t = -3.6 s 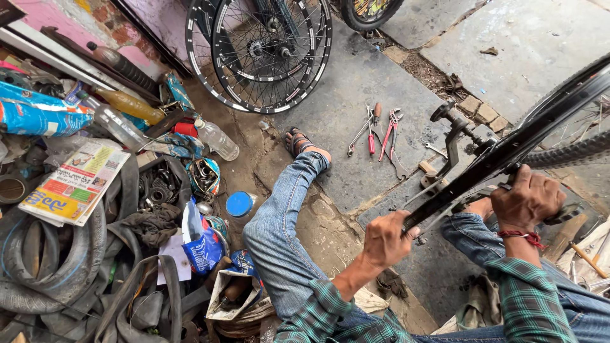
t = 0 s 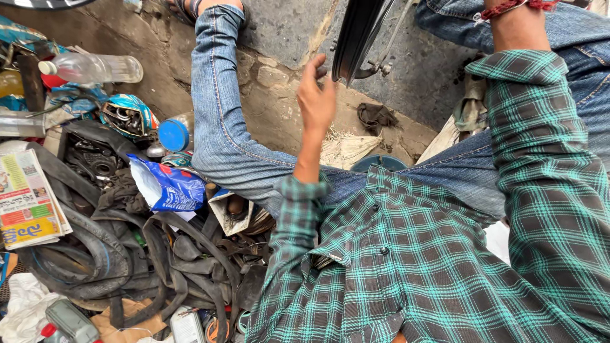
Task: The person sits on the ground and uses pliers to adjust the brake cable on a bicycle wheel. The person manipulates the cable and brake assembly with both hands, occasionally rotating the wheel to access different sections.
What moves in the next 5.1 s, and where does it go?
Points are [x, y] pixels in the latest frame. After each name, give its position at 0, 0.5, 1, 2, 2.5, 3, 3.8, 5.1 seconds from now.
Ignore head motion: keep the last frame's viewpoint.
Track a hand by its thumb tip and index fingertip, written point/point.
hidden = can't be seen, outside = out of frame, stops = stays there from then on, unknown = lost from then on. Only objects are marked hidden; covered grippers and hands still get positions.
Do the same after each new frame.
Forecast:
black spoked bicycle wheel rim: hidden hidden [399, 38] [430, 39] [414, 46] [344, 45] [331, 48] [333, 49]
small round metal spoke key: hidden hidden hidden [401, 102] [388, 111] [383, 108] [382, 106] [387, 78]
left hand: [332, 71]/[322, 53] [326, 49]/[324, 34] [323, 44]/[324, 38] [312, 37]/[310, 27] [316, 50]/[313, 39] [318, 86]/[311, 50] [332, 90]/[313, 48] [336, 82]/[318, 65]

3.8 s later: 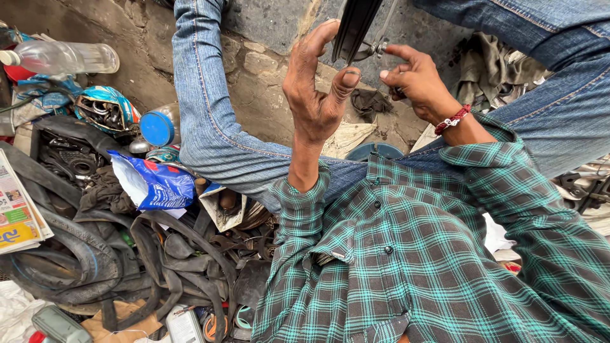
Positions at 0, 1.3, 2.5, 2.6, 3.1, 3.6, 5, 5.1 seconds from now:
black spoked bicycle wheel rim: [356, 29] [352, 30] [352, 30] [352, 30] [353, 26] outside outside outside
small round metal spoke key: [396, 92] [403, 61] [386, 21] [392, 18] [387, 20] [437, 4] [411, 41] [411, 40]
left hand: [358, 79]/[334, 28] [355, 68]/[334, 48] [356, 64]/[335, 44] [356, 67]/[334, 46] [354, 68]/[331, 49] [375, 63]/[355, 39] [362, 55]/[342, 28] [363, 56]/[342, 27]
right hand: [381, 77]/[381, 56] [404, 57]/[403, 37] [399, 21]/[399, 9] [399, 16]/[403, 13] [397, 21]/[392, 4] [434, 10]/[430, 10] [391, 6]/[389, 21] [389, 15]/[392, 12]

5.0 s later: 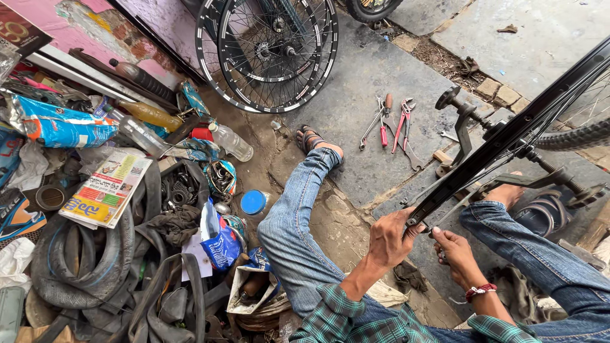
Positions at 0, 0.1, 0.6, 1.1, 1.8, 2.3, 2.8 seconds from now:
small round metal spoke key: [442, 257] [443, 257] [445, 255] [449, 237] [450, 237] [451, 239] [458, 248]
right hand: [435, 229]/[430, 238] [433, 232]/[434, 233] [439, 225]/[429, 237] [430, 235]/[437, 228] [431, 235]/[439, 228] [431, 240]/[443, 226] [456, 229]/[455, 233]

